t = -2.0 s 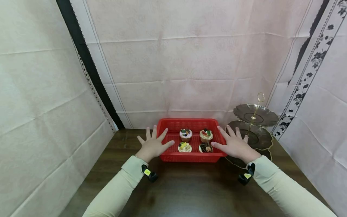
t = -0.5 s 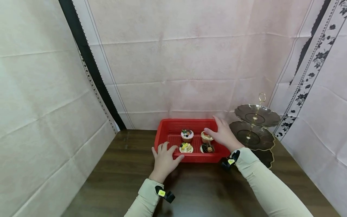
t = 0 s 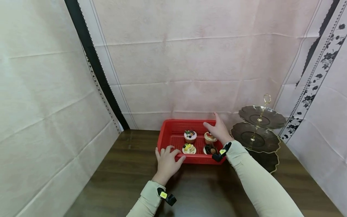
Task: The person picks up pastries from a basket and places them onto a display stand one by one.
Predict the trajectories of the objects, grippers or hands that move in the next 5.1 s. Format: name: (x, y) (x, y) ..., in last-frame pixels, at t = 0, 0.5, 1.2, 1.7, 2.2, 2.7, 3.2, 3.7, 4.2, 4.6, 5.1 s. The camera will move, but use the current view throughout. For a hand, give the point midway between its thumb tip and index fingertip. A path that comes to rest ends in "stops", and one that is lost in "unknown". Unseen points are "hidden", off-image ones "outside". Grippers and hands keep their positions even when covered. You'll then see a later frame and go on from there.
cream cupcake with red fruit and green leaf: (210, 138) (210, 138) (210, 138) (208, 137) (208, 137) (207, 137) (207, 135) (208, 132) (210, 130) (215, 130) (224, 133)
right hand: (208, 117) (209, 121) (209, 128) (209, 132) (207, 137) (207, 139) (207, 136) (206, 132) (208, 129) (213, 129) (222, 132)

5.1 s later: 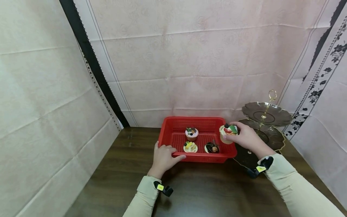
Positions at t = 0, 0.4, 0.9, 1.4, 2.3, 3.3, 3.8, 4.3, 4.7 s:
cream cupcake with red fruit and green leaf: (228, 133) (238, 136) (257, 141) (273, 130) (283, 111) (279, 112) stops
right hand: (225, 130) (236, 133) (253, 136) (270, 125) (284, 108) (279, 108) (278, 108) (277, 107) (280, 104)

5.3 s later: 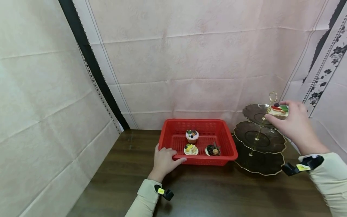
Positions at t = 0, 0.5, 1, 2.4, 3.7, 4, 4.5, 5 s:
pink cake with chocolate topping: (213, 151) (213, 151) (213, 151) (212, 149) (227, 141) (238, 142) (258, 141) (267, 138)
right hand: (272, 109) (246, 120) (217, 132) (209, 149) (224, 138) (236, 137) (256, 136) (263, 136)

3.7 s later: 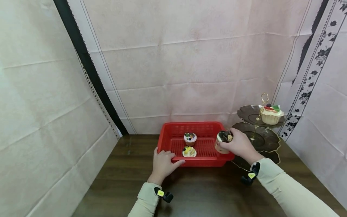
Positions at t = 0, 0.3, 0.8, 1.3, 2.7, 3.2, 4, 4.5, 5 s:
pink cake with chocolate topping: (224, 141) (235, 141) (253, 139) (261, 137) (264, 135) stops
right hand: (221, 139) (232, 137) (251, 135) (258, 135) (260, 129) (260, 128) (270, 128) (272, 136) (240, 139)

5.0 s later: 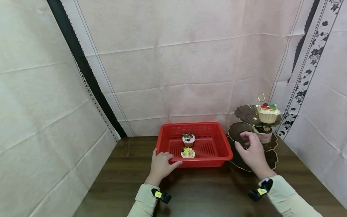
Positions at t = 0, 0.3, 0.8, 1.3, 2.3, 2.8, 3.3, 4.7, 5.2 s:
pink cake with cream and yellow fruit: (188, 153) (188, 153) (188, 153) (187, 152) (190, 150) (202, 142) (224, 137) (247, 134) (247, 134)
right hand: (238, 139) (218, 140) (193, 146) (184, 151) (187, 151) (198, 141) (221, 132) (246, 131) (247, 131)

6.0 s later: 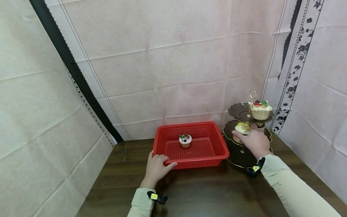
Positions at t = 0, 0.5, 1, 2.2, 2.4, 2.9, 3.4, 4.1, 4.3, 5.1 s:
white frosted cupcake with berries: (185, 140) (185, 140) (185, 140) (185, 140) (185, 142) (184, 142) (184, 143) (195, 136) (198, 137) (226, 149)
right hand: (241, 129) (243, 132) (228, 138) (188, 135) (185, 137) (183, 142) (184, 146) (193, 136) (196, 136) (222, 146)

